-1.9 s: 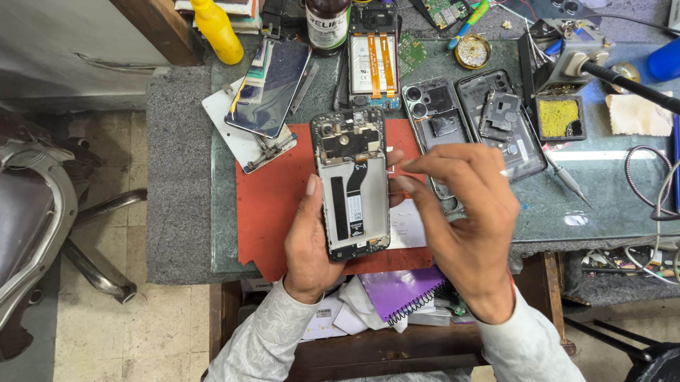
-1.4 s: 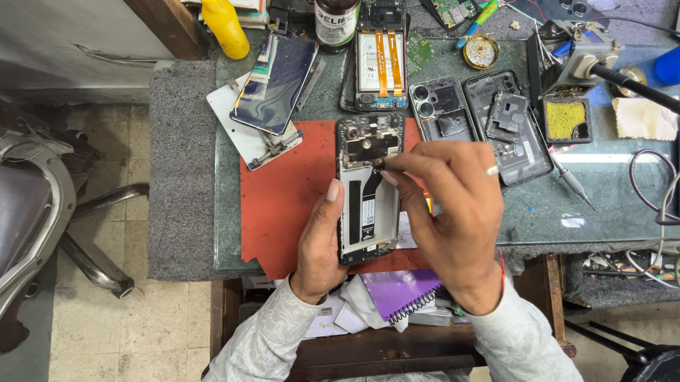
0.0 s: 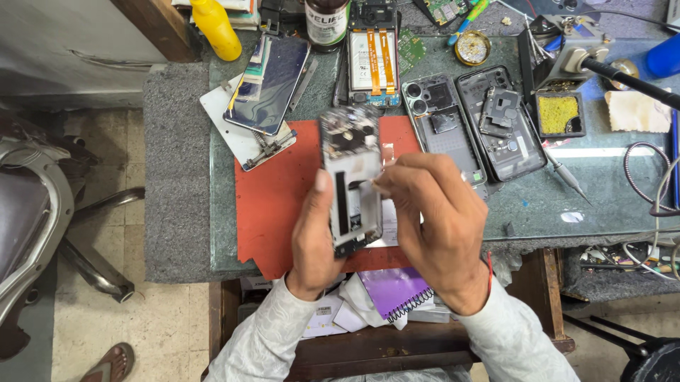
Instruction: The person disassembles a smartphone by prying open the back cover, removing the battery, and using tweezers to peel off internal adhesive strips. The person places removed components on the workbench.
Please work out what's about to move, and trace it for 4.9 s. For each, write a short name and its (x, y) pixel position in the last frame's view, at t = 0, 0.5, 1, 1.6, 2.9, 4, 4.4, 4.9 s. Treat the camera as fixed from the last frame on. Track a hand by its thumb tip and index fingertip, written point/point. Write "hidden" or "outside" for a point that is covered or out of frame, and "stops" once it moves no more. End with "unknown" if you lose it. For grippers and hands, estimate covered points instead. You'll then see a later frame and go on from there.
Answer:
smartphone midframe chassis: (352, 180) (332, 175) (336, 176) (339, 178) (333, 182) (339, 229) stops
left hand: (317, 178)/(362, 165) (288, 165)/(346, 137) (296, 167)/(345, 135) (303, 169)/(357, 142) (311, 186)/(333, 137) (291, 179)/(352, 129) (298, 180)/(355, 129) (304, 181)/(356, 135)
right hand: (398, 185)/(387, 173) (405, 249)/(408, 247) (392, 239)/(380, 219) (390, 246)/(372, 223) (402, 230)/(402, 196) (344, 231)/(364, 164) (347, 229)/(357, 166) (347, 226)/(362, 165)

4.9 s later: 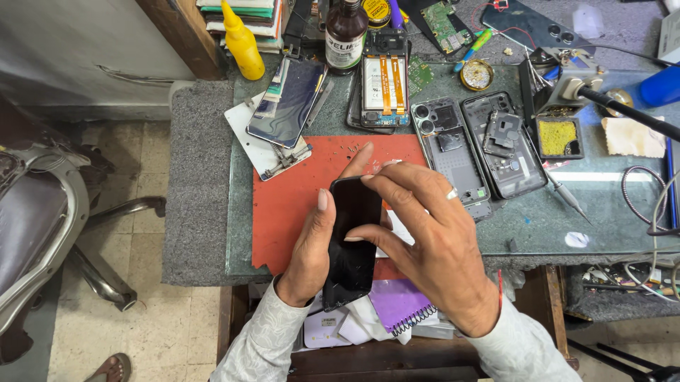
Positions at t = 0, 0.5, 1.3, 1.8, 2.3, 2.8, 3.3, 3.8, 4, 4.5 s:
smartphone midframe chassis: (348, 243) (344, 247) (345, 248) (344, 246) (361, 246) (370, 241) (357, 259) (322, 234) (300, 225) (297, 206)
display panel with gold backing: (353, 243) (355, 246) (360, 251) (367, 248) (377, 233) (392, 229) (398, 242) (439, 225) (531, 197) (593, 263)
left hand: (318, 191)/(366, 151) (330, 202)/(370, 158) (340, 214)/(375, 155) (332, 208)/(368, 153) (382, 226)/(377, 156) (397, 243)/(374, 161) (366, 227)/(369, 173) (300, 191)/(318, 147) (256, 178)/(290, 134) (231, 164)/(278, 118)
right hand: (356, 236)/(373, 178) (356, 242)/(385, 182) (360, 246)/(395, 200) (365, 258)/(382, 184) (372, 288)/(391, 177) (390, 261)/(400, 176) (402, 221)/(409, 176) (448, 190)/(453, 175) (559, 169)/(561, 158) (611, 239)/(623, 213)

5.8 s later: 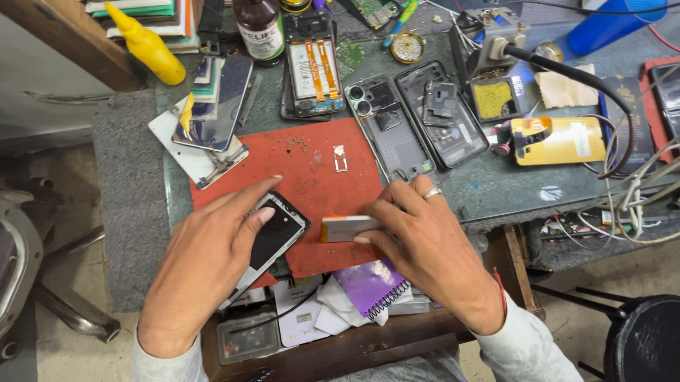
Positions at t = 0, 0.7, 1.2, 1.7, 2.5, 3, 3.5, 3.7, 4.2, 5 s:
smartphone midframe chassis: (261, 244) (305, 232) stops
white battery with yellow edges: (353, 228) (404, 136) (400, 141) stops
slim metal tweezers: hidden hidden hidden hidden hidden (255, 288) (272, 298) (296, 281) (309, 298) (400, 302)
thin white pointed tool: hidden hidden hidden hidden hidden (250, 291) (242, 323) (229, 337) hidden hidden
left hand: (264, 211)/(273, 178) (289, 210)/(286, 197) (153, 300)/(157, 276) (164, 305)/(165, 287) (170, 302)/(172, 283) (218, 315)/(214, 303) (233, 343)/(230, 316) (210, 367)/(202, 346) (247, 310)/(230, 296) (338, 320)/(325, 314)
right hand: (366, 242)/(368, 211) (438, 146)/(437, 121) (311, 304)/(303, 273) (320, 233)/(325, 239) (237, 248)/(236, 263) (246, 263)/(256, 271) (265, 290)/(274, 294) (291, 277)/(295, 281) (307, 305)/(305, 288) (381, 322)/(366, 315)

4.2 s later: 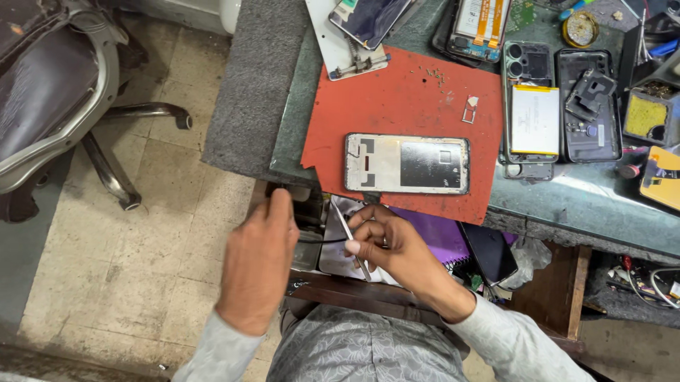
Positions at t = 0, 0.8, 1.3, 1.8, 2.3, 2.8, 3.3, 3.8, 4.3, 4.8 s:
smartphone midframe chassis: (407, 164) (407, 164) (406, 168) (429, 167) (428, 168) (428, 168) (423, 168) (423, 169) (417, 172) (416, 170)
slim metal tweezers: (351, 241) (458, 274) (534, 219) (431, 209) (410, 199) (405, 200) (488, 197) (453, 197) (476, 194) (494, 192)
left hand: (292, 226)/(283, 205) (389, 266)/(378, 255) (373, 224)/(362, 137) (391, 228)/(367, 119) (384, 229)/(353, 112) (384, 229)/(353, 113) (387, 219)/(377, 147) (384, 220)/(375, 149) (382, 223)/(372, 153) (380, 218)/(369, 152)
right hand: (348, 246)/(349, 231) (434, 284)/(416, 274) (499, 204)/(507, 184) (407, 196)/(417, 181) (388, 187)/(396, 174) (382, 187)/(392, 174) (468, 174)/(481, 171) (437, 181)/(449, 172) (460, 176)/(471, 168) (475, 171)/(487, 162)

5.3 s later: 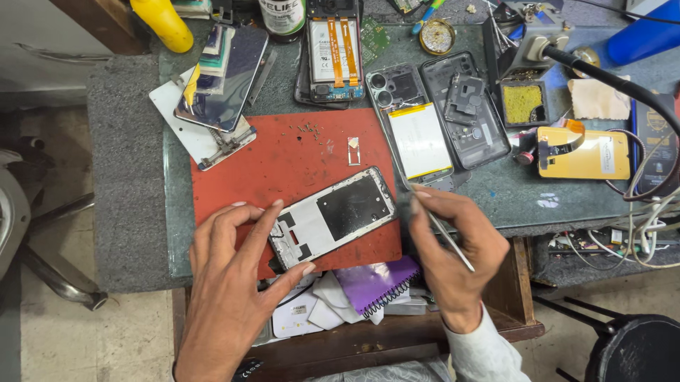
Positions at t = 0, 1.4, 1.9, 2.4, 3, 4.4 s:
slim metal tweezers: (439, 227) (415, 231) (386, 228) (409, 228) (408, 234) (399, 259)
left hand: (315, 272)/(282, 202) (365, 248)/(335, 184) (364, 248)/(336, 182) (369, 251)/(335, 179) (363, 176)/(352, 173) (218, 272)/(218, 243)
right hand: (412, 207)/(419, 198) (395, 207)/(402, 201) (367, 210)/(372, 203) (387, 209)/(393, 203) (390, 216)/(398, 209) (374, 254)/(377, 247)

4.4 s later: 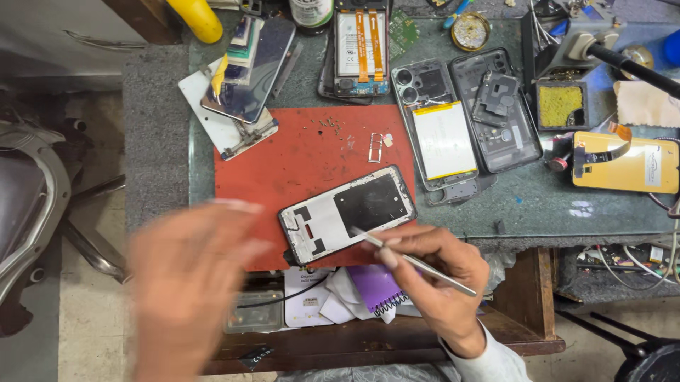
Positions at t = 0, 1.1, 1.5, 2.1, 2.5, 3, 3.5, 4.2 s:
slim metal tweezers: (414, 261) (448, 224) (434, 223) (429, 223) (431, 229) (437, 232) (435, 233) (435, 226)
left hand: (235, 260)/(236, 232) (291, 230)/(319, 188) (374, 202)/(370, 168) (373, 199)/(369, 170) (373, 197)/(367, 171) (384, 174)/(381, 166) (378, 172)/(374, 167) (205, 194)/(203, 223)
right hand: (388, 254)/(392, 247) (416, 213)/(424, 208) (409, 204)/(413, 196) (402, 203)/(407, 197) (408, 204)/(412, 199) (413, 207)/(420, 205) (410, 208)/(418, 206) (408, 211)/(414, 203)

